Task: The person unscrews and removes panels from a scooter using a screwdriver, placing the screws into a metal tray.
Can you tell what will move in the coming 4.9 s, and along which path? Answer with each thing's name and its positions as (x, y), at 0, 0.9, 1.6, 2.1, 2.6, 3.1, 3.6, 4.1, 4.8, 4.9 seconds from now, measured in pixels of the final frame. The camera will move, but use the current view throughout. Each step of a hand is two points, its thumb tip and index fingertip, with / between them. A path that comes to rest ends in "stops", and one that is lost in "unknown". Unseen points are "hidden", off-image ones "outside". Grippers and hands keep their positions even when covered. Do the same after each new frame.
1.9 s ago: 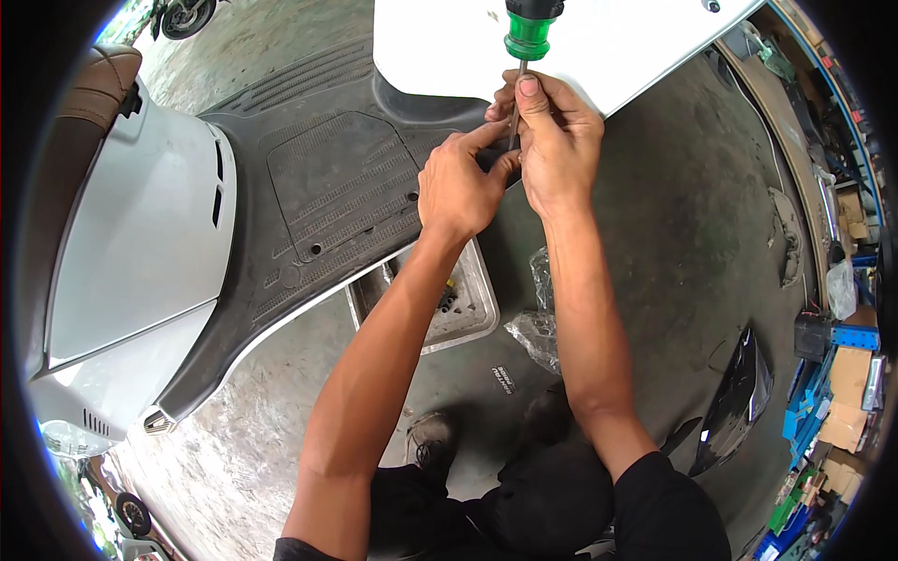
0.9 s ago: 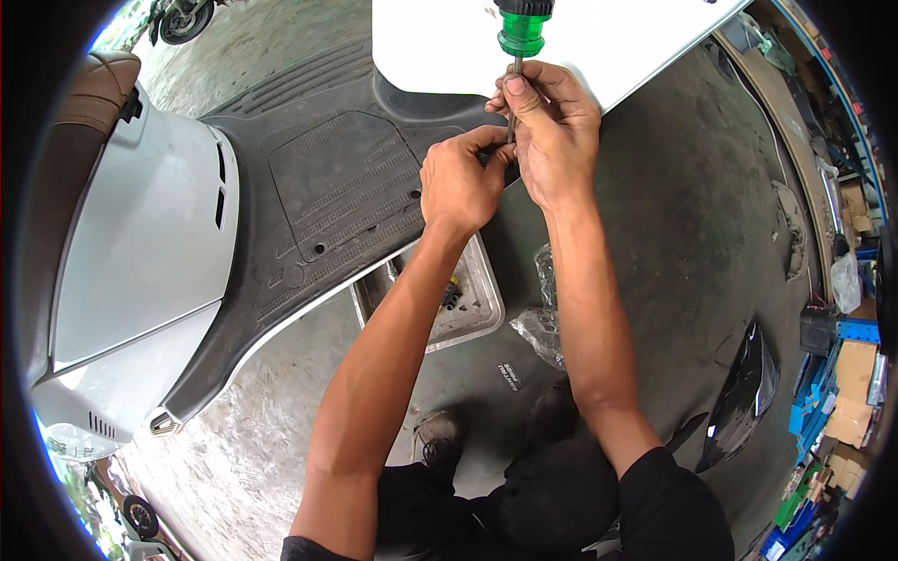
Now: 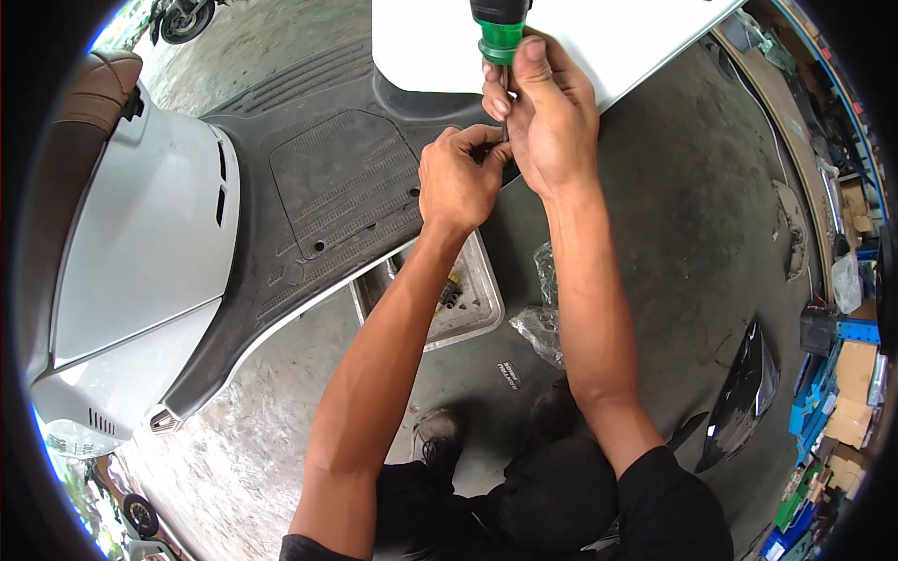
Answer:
green and black screwdriver: (500, 46) (512, 53) (531, 46) (525, 48) (558, 27) outside (408, 227) (412, 222) (407, 210) (404, 201)
left hand: (508, 148)/(500, 134) (513, 151)/(496, 137) (508, 150)/(502, 126) (481, 155)/(497, 128) (503, 162)/(509, 135) (438, 320)/(448, 306) (317, 335)/(306, 291) (355, 298)/(334, 259) (346, 283)/(318, 241) (356, 259)/(331, 209)
right hand: (525, 43)/(493, 33) (505, 84)/(511, 73) (495, 98)/(502, 82) (512, 94)/(495, 81) (527, 80)/(513, 62) (556, 37)/(534, 19) (475, 194)/(445, 190) (483, 191)/(454, 183) (476, 175)/(460, 168) (464, 175)/(451, 161)

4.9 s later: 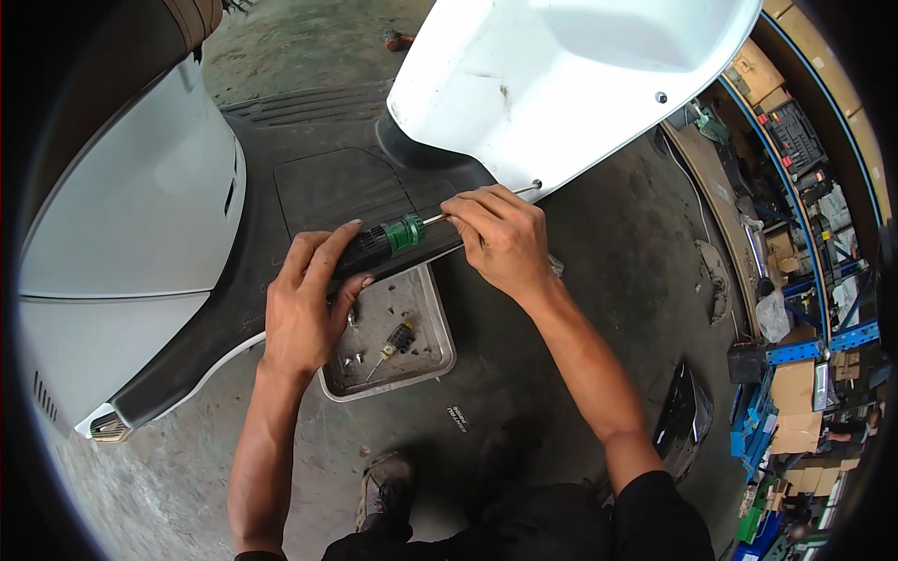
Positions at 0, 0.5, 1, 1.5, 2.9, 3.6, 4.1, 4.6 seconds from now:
green and black screwdriver: (408, 230) (395, 228) (396, 238) (397, 236) (388, 243) (399, 221) stops
left hand: (355, 276)/(348, 224) (346, 222)/(336, 232) (366, 271)/(352, 234) (365, 272)/(352, 235) (379, 260)/(354, 237) (369, 222)/(353, 227) (354, 216)/(333, 221) (350, 231)/(334, 236)
right hand: (455, 218)/(450, 203) (401, 248)/(397, 203) (413, 251)/(417, 219) (414, 251)/(419, 220) (397, 249)/(392, 223) (392, 231)/(402, 198) (382, 216)/(397, 197) (389, 232)/(397, 198)

